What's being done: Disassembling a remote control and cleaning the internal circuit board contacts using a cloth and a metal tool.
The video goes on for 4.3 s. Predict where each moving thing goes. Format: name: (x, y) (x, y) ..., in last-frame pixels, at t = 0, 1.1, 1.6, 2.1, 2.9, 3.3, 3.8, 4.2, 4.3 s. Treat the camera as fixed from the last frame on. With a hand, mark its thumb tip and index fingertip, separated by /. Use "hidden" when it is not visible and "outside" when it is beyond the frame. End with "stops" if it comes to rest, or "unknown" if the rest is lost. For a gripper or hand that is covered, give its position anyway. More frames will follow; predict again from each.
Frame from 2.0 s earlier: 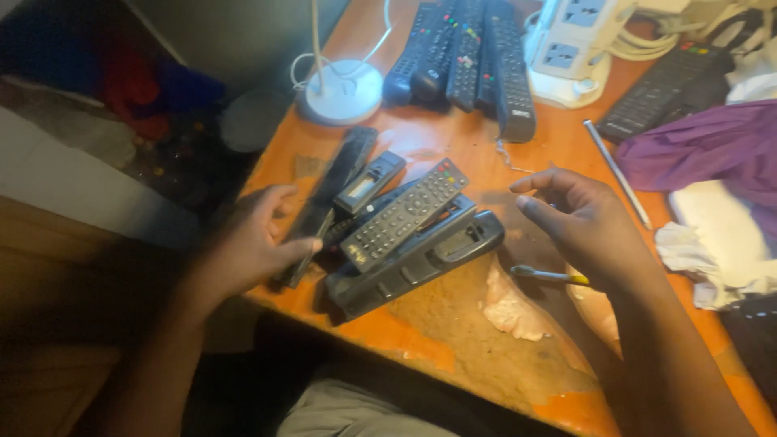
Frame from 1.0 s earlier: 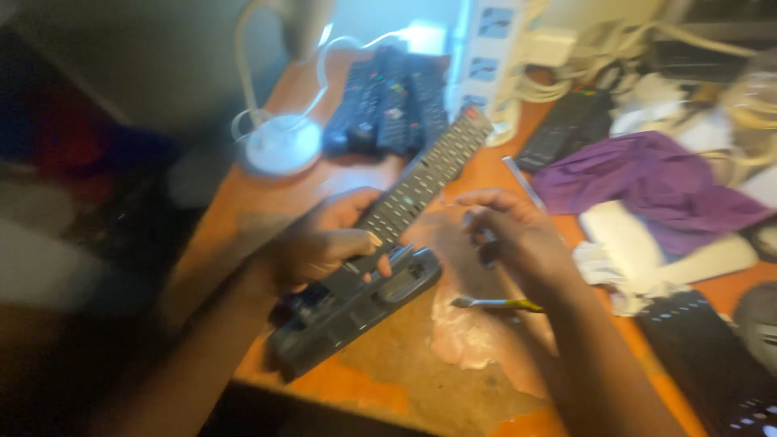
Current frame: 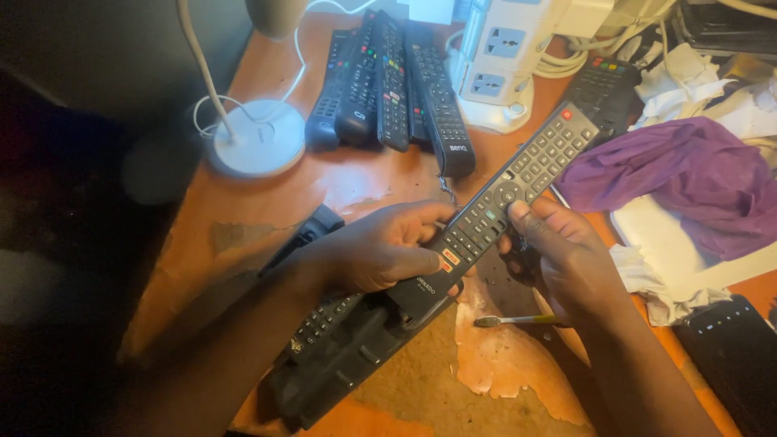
long slim black remote: (498, 209) (502, 190) (475, 152) (465, 180) (480, 193) (517, 174) (533, 169) (540, 163) (540, 165)
small blue battery: hidden (537, 238) (527, 217) (516, 240) (518, 243) (520, 245) (514, 233) stops
left hand: (444, 265)/(481, 232) (417, 218)/(457, 201) (440, 210)/(463, 247) (446, 198)/(461, 257) (454, 220)/(461, 274) (471, 272)/(464, 274) (463, 268)/(470, 262) stops
right hand: (516, 207)/(511, 230) (534, 193)/(517, 230) (519, 244)/(499, 201) (508, 226)/(493, 211) (482, 231)/(476, 234) (506, 219)/(506, 221) (481, 241)/(478, 229) stops

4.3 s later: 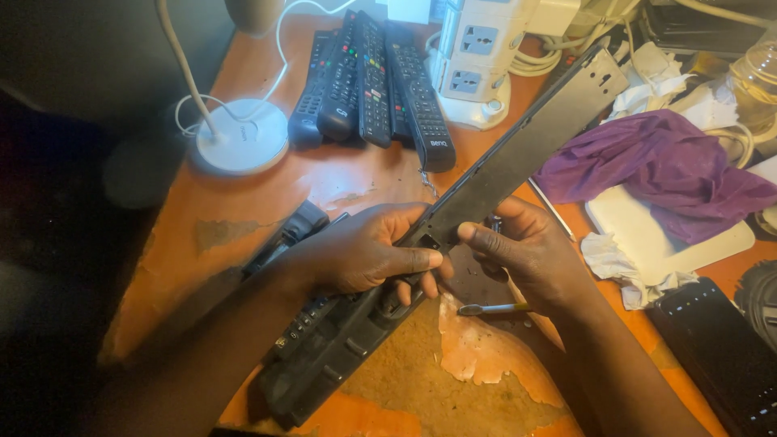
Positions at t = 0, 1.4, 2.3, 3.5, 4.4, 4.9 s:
long slim black remote: (516, 158) (424, 143) (367, 161) (395, 144) (552, 96) (559, 115)
small blue battery: (495, 225) hidden (519, 216) hidden hidden (503, 218)
left hand: (445, 257)/(453, 251) (302, 134)/(323, 134) (251, 104)/(259, 103) (298, 104)/(314, 98) (515, 125)/(516, 125) (442, 177)/(427, 159)
right hand: (463, 236)/(454, 221) (557, 169)/(560, 180) (497, 214)/(493, 204) (526, 189)/(518, 178) (490, 220)/(481, 222) (497, 230)/(486, 208)

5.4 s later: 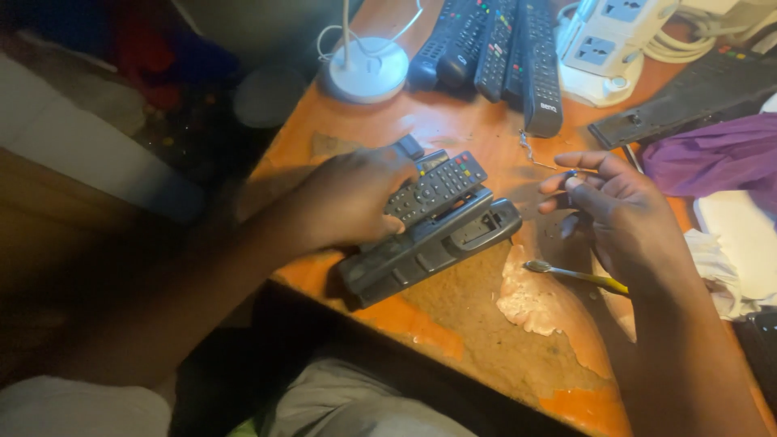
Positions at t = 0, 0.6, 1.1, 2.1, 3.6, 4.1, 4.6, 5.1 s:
short black remote with coloured top buttons: (425, 197) (454, 141) (502, 118) (535, 124) (511, 111) (504, 114) (504, 106) (524, 110)
black battery cover: hidden hidden (474, 154) (490, 179) (544, 165) stops
small blue battery: (571, 181) (585, 182) (574, 170) hidden (573, 183) (549, 185) (528, 190) (520, 185)
left hand: (397, 228)/(408, 189) (424, 203)/(432, 180) (496, 84)/(536, 128) (518, 113)/(511, 156) (488, 85)/(531, 126) (482, 90)/(525, 121) (489, 92)/(517, 134) (513, 116)/(541, 110)
right hand: (568, 184)/(559, 166) (589, 169)/(586, 171) (577, 176)/(576, 163) (520, 194)/(532, 195) (568, 192)/(557, 167) (547, 199)/(537, 189) (531, 204)/(523, 208) (520, 202)/(519, 220)

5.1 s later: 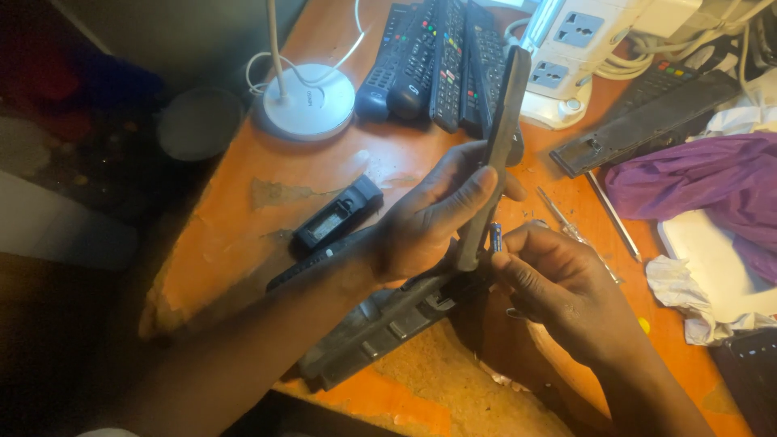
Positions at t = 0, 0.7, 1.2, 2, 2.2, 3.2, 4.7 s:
short black remote with coloured top buttons: (494, 160) (499, 165) (472, 153) (474, 167) (470, 165) (511, 186) (527, 231)
small blue battery: (495, 238) (487, 234) (469, 220) (469, 233) (467, 229) hidden hidden
small blue battery: hidden hidden (531, 254) (532, 232) (546, 228) hidden hidden
left hand: (488, 177)/(514, 162) (491, 185)/(521, 207) (462, 154)/(504, 148) (475, 168)/(491, 193) (473, 165)/(489, 188) (502, 212)/(523, 207) (547, 247)/(515, 262)
right hand: (498, 258)/(499, 276) (487, 256)/(455, 259) (544, 273)/(517, 241) (538, 240)/(533, 222) (548, 247)/(548, 206) (485, 272)/(491, 256) (561, 218)/(532, 195)

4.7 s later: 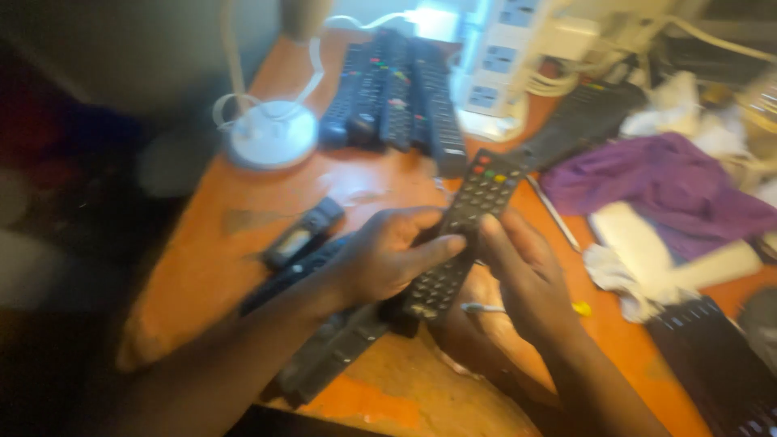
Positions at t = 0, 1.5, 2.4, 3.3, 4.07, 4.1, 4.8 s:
short black remote with coloured top buttons: (461, 233) (507, 211) (551, 207) (552, 229) (551, 212) (552, 215) (559, 250)
black smartphone: (710, 362) (710, 362) hidden outside (621, 375) (617, 381) (526, 412)
left hand: (472, 244)/(451, 259) (744, 379)/(759, 359) (588, 241)/(577, 210) (565, 235)/(565, 224) (552, 235)/(575, 222) (548, 236)/(576, 225) (572, 262)/(583, 254)
right hand: (490, 219)/(468, 202) (507, 194)/(492, 193) (658, 262)/(650, 219) (740, 429)/outside (732, 408)/(562, 338) (724, 403)/(555, 344) (572, 428)/(487, 344)

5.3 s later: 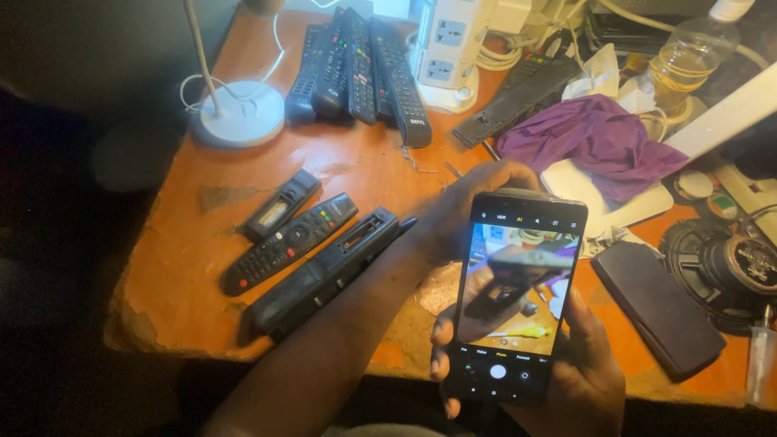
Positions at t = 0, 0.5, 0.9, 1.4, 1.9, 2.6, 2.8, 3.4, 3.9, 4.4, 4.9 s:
short black remote with coloured top buttons: (524, 193) (523, 193) (522, 194) (522, 195) (523, 194) (518, 192) (522, 196) (521, 200) (470, 161) (444, 146) (468, 225)
black smartphone: (516, 297) (518, 295) (514, 297) (508, 297) (509, 297) (503, 299) (504, 302) (512, 307) (667, 306) (686, 315) (680, 297)
left hand: (534, 231)/(535, 199) (535, 232)/(537, 198) (538, 242)/(540, 199) (539, 227)/(541, 197) (539, 236)/(538, 196) (530, 207)/(546, 190) (536, 212)/(544, 198) (536, 241)/(549, 206) (499, 163)/(498, 147) (480, 145)/(464, 127) (499, 194)/(494, 192)
right hand: (559, 285)/(471, 289) (570, 286)/(479, 285) (566, 285)/(476, 272) (560, 285)/(461, 278) (556, 285)/(465, 285) (552, 288)/(455, 283) (556, 291)/(459, 289) (567, 294)/(473, 293) (732, 292)/(628, 276) (773, 341)/(719, 311) (747, 367)/(769, 327)

